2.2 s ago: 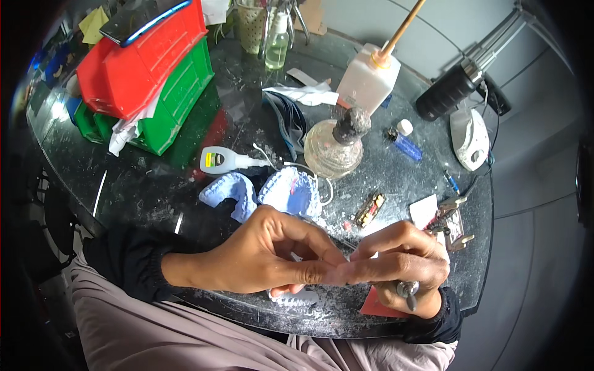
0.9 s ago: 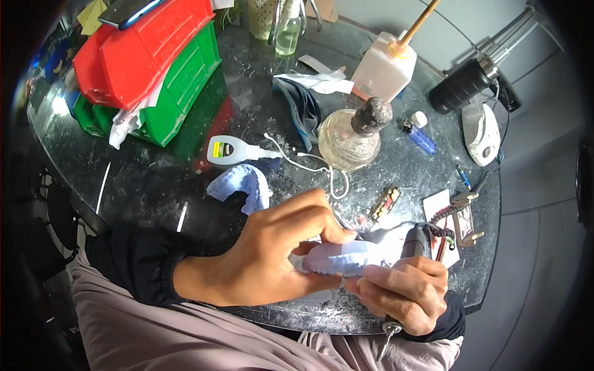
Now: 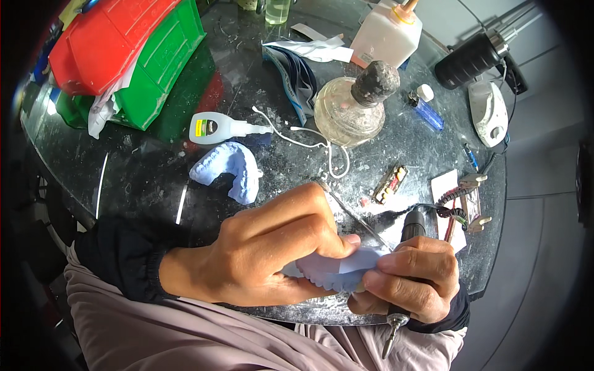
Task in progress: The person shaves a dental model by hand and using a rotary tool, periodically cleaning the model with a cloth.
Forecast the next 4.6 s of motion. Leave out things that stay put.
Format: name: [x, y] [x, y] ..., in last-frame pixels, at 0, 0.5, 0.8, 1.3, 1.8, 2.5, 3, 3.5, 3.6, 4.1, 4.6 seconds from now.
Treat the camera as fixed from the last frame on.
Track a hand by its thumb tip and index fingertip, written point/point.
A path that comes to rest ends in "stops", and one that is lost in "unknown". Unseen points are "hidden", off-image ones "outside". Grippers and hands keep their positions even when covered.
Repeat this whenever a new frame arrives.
blue upper dental model with palate: [339, 269] [341, 269] [341, 271] [347, 276] [353, 282] [335, 263] [334, 259] [333, 256] stops
black rotary tool: [411, 246] [418, 244] [417, 240] [415, 239] [426, 244] [409, 297] [407, 294] [407, 290] stops
small artificial tooth: [359, 288] [357, 293] [356, 295] [356, 301] hidden hidden hidden hidden hidden hidden hidden
left hand: [347, 275]/[342, 247] [346, 257]/[346, 242] [345, 270]/[340, 247] [348, 257]/[338, 257] [356, 260]/[342, 263] [329, 278]/[327, 246] [326, 276]/[326, 246] [329, 273]/[331, 243] [326, 272]/[330, 243] [327, 273]/[324, 248] [328, 272]/[321, 245]
right hand: [352, 281]/[363, 278] [339, 281]/[362, 285] [340, 292]/[363, 285] [343, 296]/[360, 300] [344, 301]/[362, 302] [361, 265]/[368, 258] [366, 257]/[364, 246] [364, 251]/[364, 239] [366, 253]/[366, 241] [367, 250]/[364, 237] [362, 254]/[360, 238]

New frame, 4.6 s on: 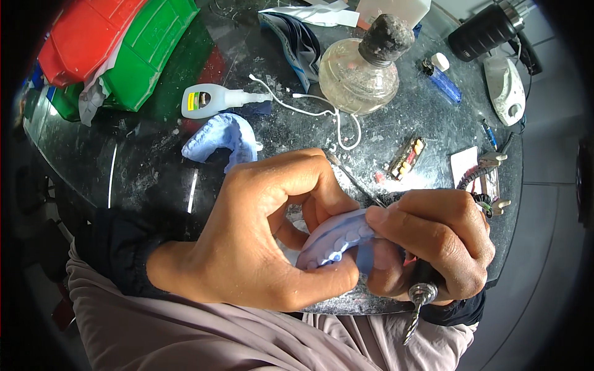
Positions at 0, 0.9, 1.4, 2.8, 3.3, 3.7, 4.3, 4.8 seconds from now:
blue upper dental model with palate: [340, 239] [341, 233] [317, 145] [305, 131] stops
black rotary tool: [424, 281] [422, 276] [451, 271] [451, 271] [412, 260] [413, 255] [413, 257] [425, 255]
left hand: [336, 260]/[327, 228] [339, 262]/[329, 228] [309, 151]/[316, 116] [362, 283]/[356, 284] [353, 305]/[307, 305] [353, 308]/[307, 302] [353, 305]/[311, 298] [361, 314]/[329, 293]
right hand: [376, 239]/[374, 220] [378, 233]/[381, 200] [390, 234]/[398, 203] [367, 291]/[409, 239] [337, 315]/[416, 257] [339, 314]/[422, 257] [340, 310]/[424, 256] [355, 313]/[436, 249]

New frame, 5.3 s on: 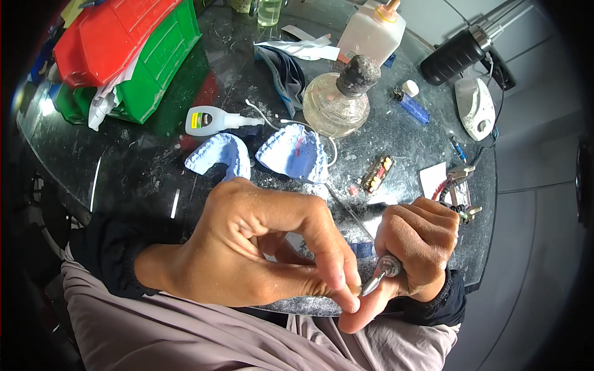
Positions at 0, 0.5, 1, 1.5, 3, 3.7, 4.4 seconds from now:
blue upper dental model with palate: [293, 154] [293, 154] [293, 154] [293, 154] [301, 162] [348, 250] [349, 251]
black rotary tool: [389, 266] [390, 260] [390, 261] [421, 252] [397, 234] [415, 228] [417, 225]
small artificial tooth: [356, 289] [355, 290] [355, 290] [351, 252] hidden hidden hidden
left hand: [340, 298]/[324, 280] [340, 296]/[325, 277] [334, 294]/[324, 274] [343, 273]/[300, 238] [293, 162]/[278, 138] [330, 270]/[317, 240] [324, 261]/[316, 233]
right hand: [332, 311]/[398, 251] [342, 289]/[397, 246] [343, 290]/[398, 248] [356, 306]/[378, 216] [358, 235]/[345, 205] [359, 260]/[357, 261] [356, 263]/[372, 276]

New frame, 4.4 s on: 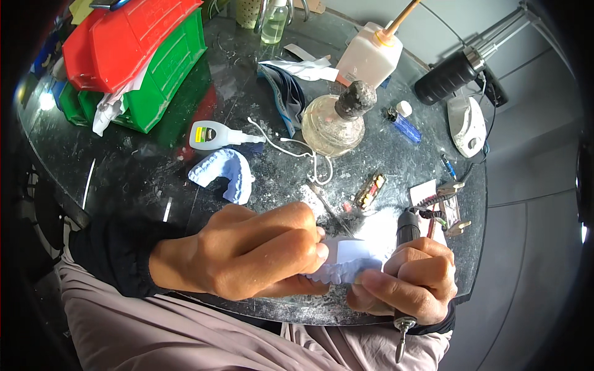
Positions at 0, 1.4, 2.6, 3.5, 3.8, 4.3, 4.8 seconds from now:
blue upper dental model with palate: [345, 262] [351, 268] [348, 273] [326, 253] stops
black rotary tool: [407, 239] [412, 246] [409, 243] [416, 268] [415, 265] [410, 266] [408, 269]
left hand: [321, 271]/[316, 245] [320, 268]/[302, 273] [322, 271]/[298, 275] [322, 275]/[293, 249] [317, 281]/[291, 244] [317, 282]/[294, 242] [323, 286]/[295, 242]
right hand: [350, 274]/[366, 285] [334, 303]/[362, 303] [329, 307]/[350, 302] [353, 273]/[358, 241] [356, 268]/[357, 236] [353, 269]/[351, 230] [348, 266]/[351, 230]

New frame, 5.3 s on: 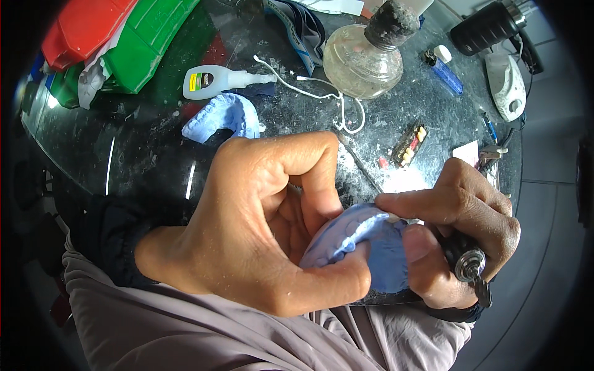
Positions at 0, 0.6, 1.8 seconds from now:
left hand: [360, 271]/[310, 211] [359, 272]/[311, 216] [346, 277]/[310, 214]

